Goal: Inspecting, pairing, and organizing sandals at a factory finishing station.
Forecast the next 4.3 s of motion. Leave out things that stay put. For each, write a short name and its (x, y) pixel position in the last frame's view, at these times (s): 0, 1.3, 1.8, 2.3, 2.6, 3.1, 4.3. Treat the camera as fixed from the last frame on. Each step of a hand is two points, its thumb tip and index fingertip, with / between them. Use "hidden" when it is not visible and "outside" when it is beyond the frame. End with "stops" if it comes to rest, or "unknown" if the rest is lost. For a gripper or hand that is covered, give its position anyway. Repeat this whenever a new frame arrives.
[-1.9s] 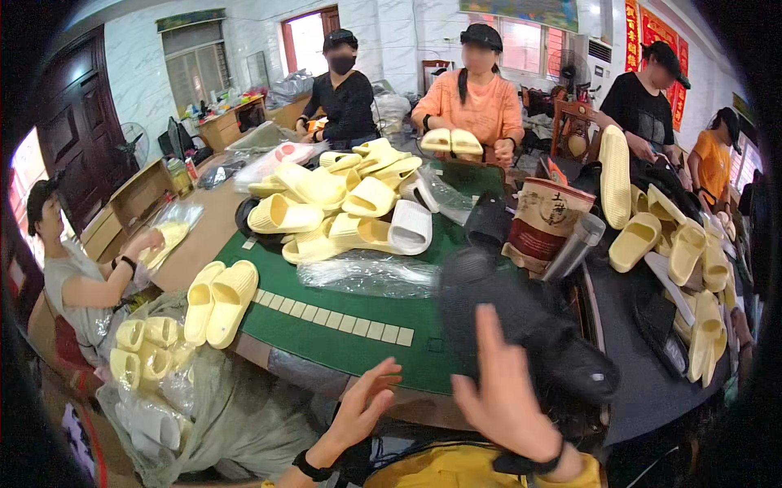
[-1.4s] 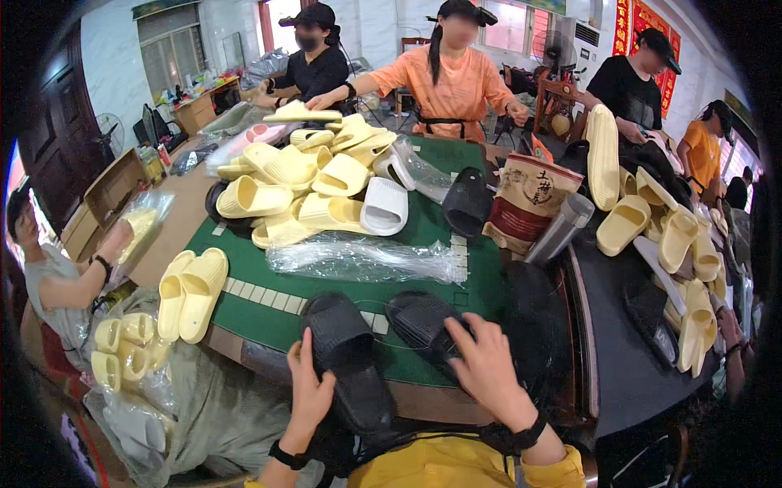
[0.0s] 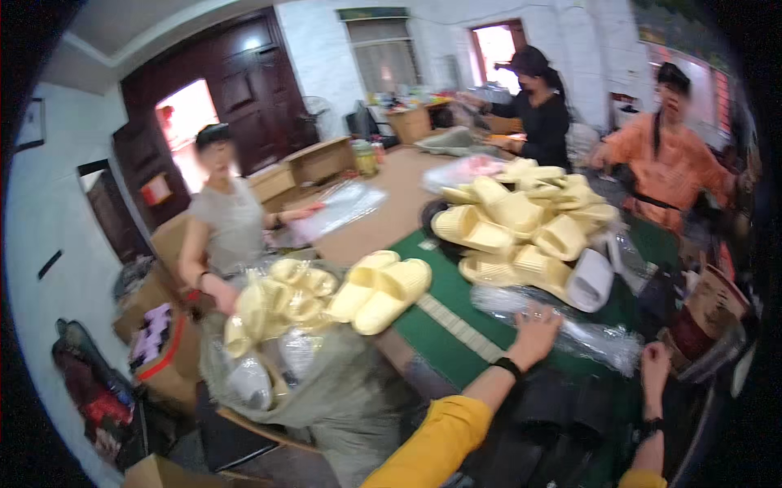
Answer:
thin clear plastic tie: hidden hidden hidden outside (574, 487) hidden hidden
left hand: (552, 330)/(557, 316) (556, 334)/(559, 308) (600, 430)/(619, 410) (520, 478)/(534, 468) outside (544, 467)/(540, 422) (558, 482)/(541, 451)

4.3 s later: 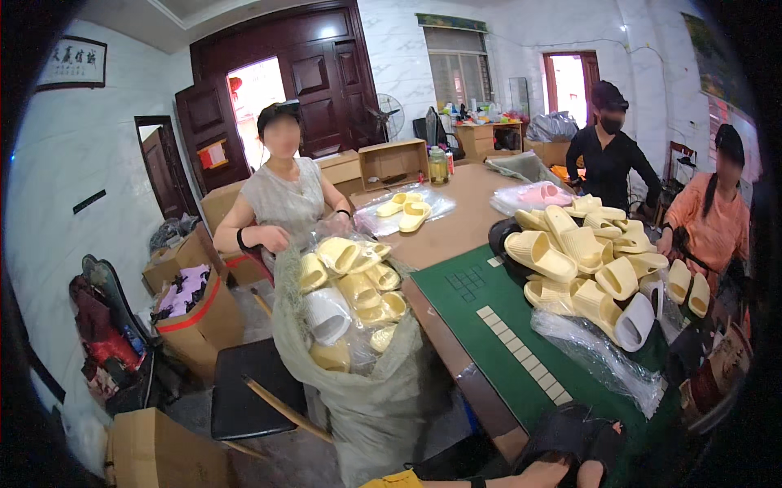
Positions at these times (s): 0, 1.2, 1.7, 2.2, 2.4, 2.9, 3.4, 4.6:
black slide sandal: (552, 449) (554, 445) (558, 442) (562, 448) (549, 448) (542, 453) (544, 442) (544, 466)
black slide sandal: (599, 454) (607, 453) (599, 470) stops
thin clear plastic tie: hidden hidden hidden hidden hidden (614, 442) (593, 403) (604, 409)
left hand: outside/(557, 475) (569, 480)/(559, 471) (575, 475)/(565, 466) (576, 479)/(562, 467) (566, 479)/(541, 477) (560, 480)/(534, 465) (560, 484)/(532, 471) (601, 414)/(602, 412)
right hand: (578, 470)/(578, 470) (590, 483)/(591, 477) (622, 422)/(629, 417) (618, 430)/(624, 420) (621, 426)/(622, 420) (625, 439)/(625, 442) (603, 402)/(600, 398) (607, 412)/(605, 413)

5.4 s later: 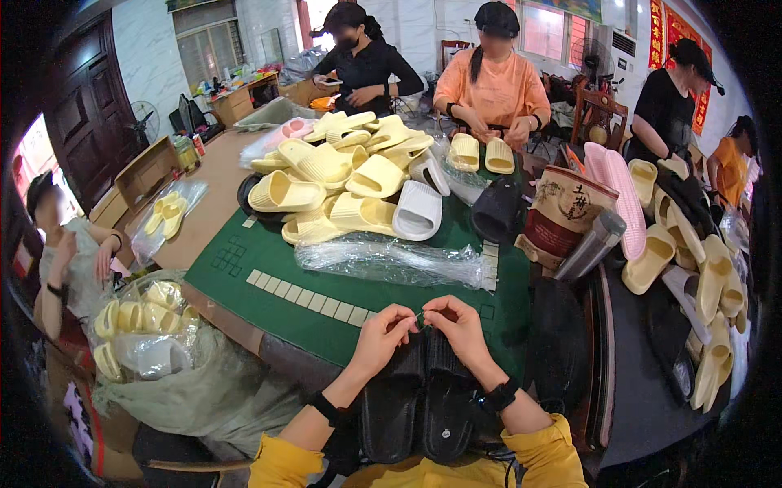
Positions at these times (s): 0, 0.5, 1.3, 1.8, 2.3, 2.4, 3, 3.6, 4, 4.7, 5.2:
black slide sandal: (393, 393) (393, 393) (393, 393) (393, 393) (386, 381) (391, 373) (236, 286) (213, 264) (208, 271) stops
black slide sandal: (448, 395) (448, 395) (448, 395) (448, 395) (444, 388) (447, 378) (275, 295) (234, 275) stops
pale yellow slide sandal: hidden hidden hidden hidden hidden hidden hidden (720, 281) (702, 273) (747, 242) (361, 351)
pale yellow slide sandal: hidden hidden hidden hidden hidden hidden hidden hidden hidden (719, 180) (464, 342)
thin clear plastic tie: (419, 318) (419, 319) (427, 316) (430, 318) (444, 304) (444, 301) hidden hidden hidden hidden hidden
left hand: (411, 319)/(415, 319) (412, 319)/(415, 320) (423, 316)/(422, 319) (426, 316)/(425, 317) (455, 426)/(450, 389) (458, 416)/(447, 379) (257, 306)/(263, 291) (241, 286)/(241, 275) (346, 340)/(347, 326) (350, 348)/(353, 335) (340, 370)/(320, 333)
right hand: (428, 314)/(428, 309) (429, 313)/(425, 311) (434, 317)/(437, 315) (435, 315)/(439, 314) (468, 290)/(471, 295) (467, 289)/(470, 294) (537, 348)/(534, 331) unknown

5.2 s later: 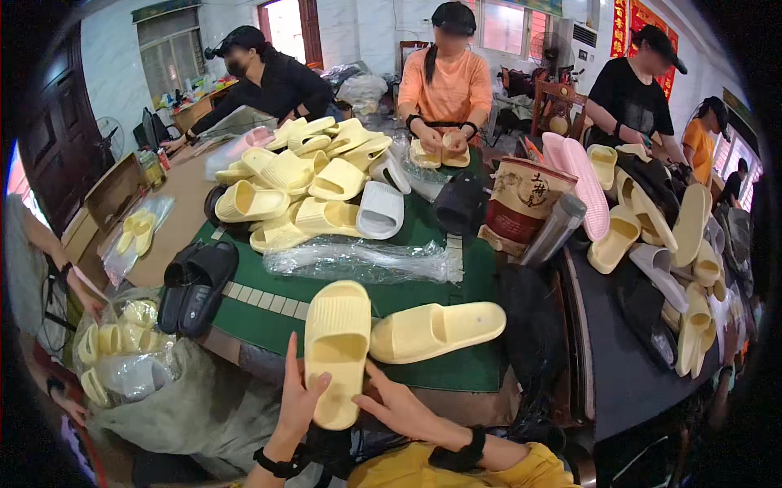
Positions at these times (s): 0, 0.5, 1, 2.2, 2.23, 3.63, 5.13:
pale yellow slide sandal: (337, 351) (312, 371) (287, 358) (286, 314) (293, 317) (321, 360) (379, 357)
pale yellow slide sandal: (436, 332) (416, 341) (399, 356) (357, 311) (358, 315) (418, 369) (431, 348)
left hand: (319, 371)/(295, 337) (294, 386)/(280, 355) (273, 384)/(253, 354) (253, 345)/(239, 294) (255, 350)/(239, 297) (305, 380)/(289, 352) (359, 277)/(352, 256)
right hand: (360, 390)/(365, 359) (438, 332)/(432, 316) (417, 342)/(413, 320) (374, 387)/(396, 321) (369, 386)/(395, 319) (442, 385)/(450, 359) (473, 293)/(478, 293)

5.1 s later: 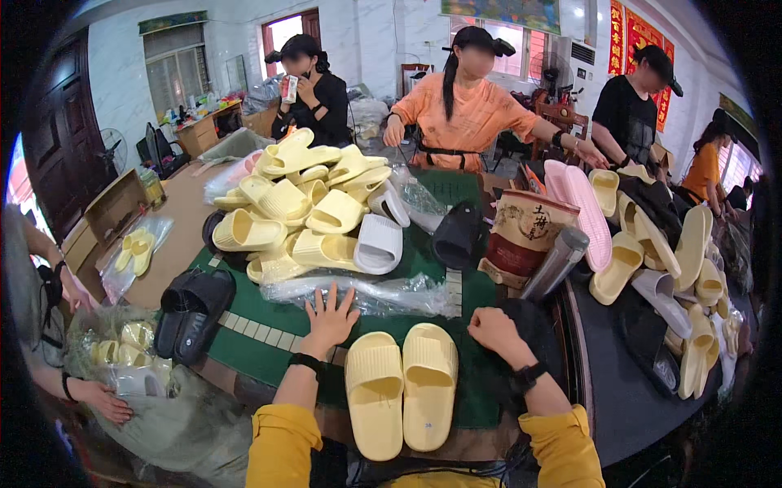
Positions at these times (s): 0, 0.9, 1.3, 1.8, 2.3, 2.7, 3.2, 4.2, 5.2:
thin clear plastic tie: hidden hidden hidden (424, 395) hidden hidden hidden (412, 340) (379, 340)
left hand: (357, 310)/(350, 288) (360, 345)/(366, 326) (453, 484)/(461, 479) (386, 471)/(388, 462) (399, 410)/(386, 378) (408, 420)/(390, 381) (402, 414)/(381, 379) (410, 405)/(383, 392) (380, 343)/(381, 332)
right hand: (472, 327)/(477, 327) (581, 386)/(570, 390) (589, 441)/(567, 427) (464, 412)/(449, 393) (415, 397)/(414, 371) (410, 384)/(419, 370) (417, 403)/(420, 387) (422, 320)/(420, 325) (386, 341)/(382, 341)

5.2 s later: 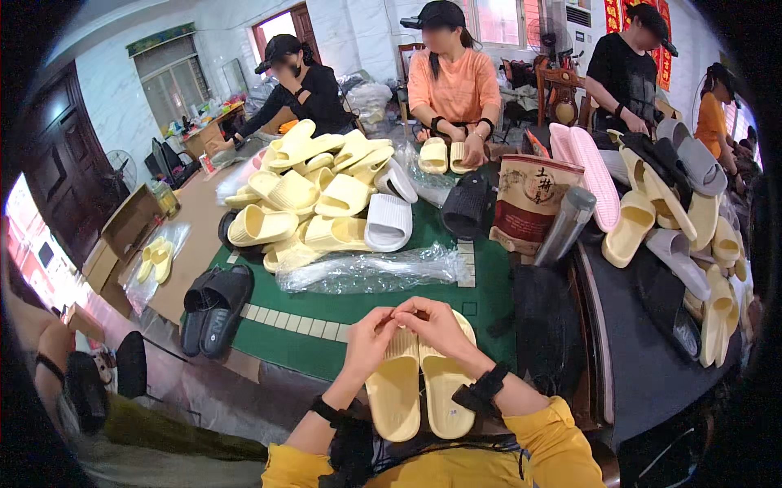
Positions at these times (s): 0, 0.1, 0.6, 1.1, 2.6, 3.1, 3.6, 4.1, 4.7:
pale yellow slide sandal: (393, 376) (393, 376) (393, 376) (393, 376) (394, 367) (249, 326) (217, 303) (204, 292) (199, 295)
pale yellow slide sandal: (447, 372) (447, 372) (447, 372) (447, 372) (449, 387) (287, 338) (259, 314) (240, 304) (234, 311)
pair of pink slide sandals: (588, 173) (588, 173) (588, 173) (588, 173) (588, 173) (588, 173) (589, 169) (633, 165) (411, 353)
left hand: (395, 319)/(395, 308) (397, 320)/(398, 315) (390, 318)/(395, 320) (393, 322)/(397, 321) (428, 393)/(422, 369) (260, 342)/(256, 329) (255, 321)/(247, 313) (226, 313)/(222, 301) (310, 353)/(305, 329)
right hand: (399, 316)/(396, 316) (402, 316)/(398, 313) (411, 309)/(406, 306) (405, 317)/(400, 313) (416, 318)/(417, 308) (617, 203)/(622, 194) (613, 196)/(616, 192) (645, 186)/(655, 188) (461, 417)/(453, 405)

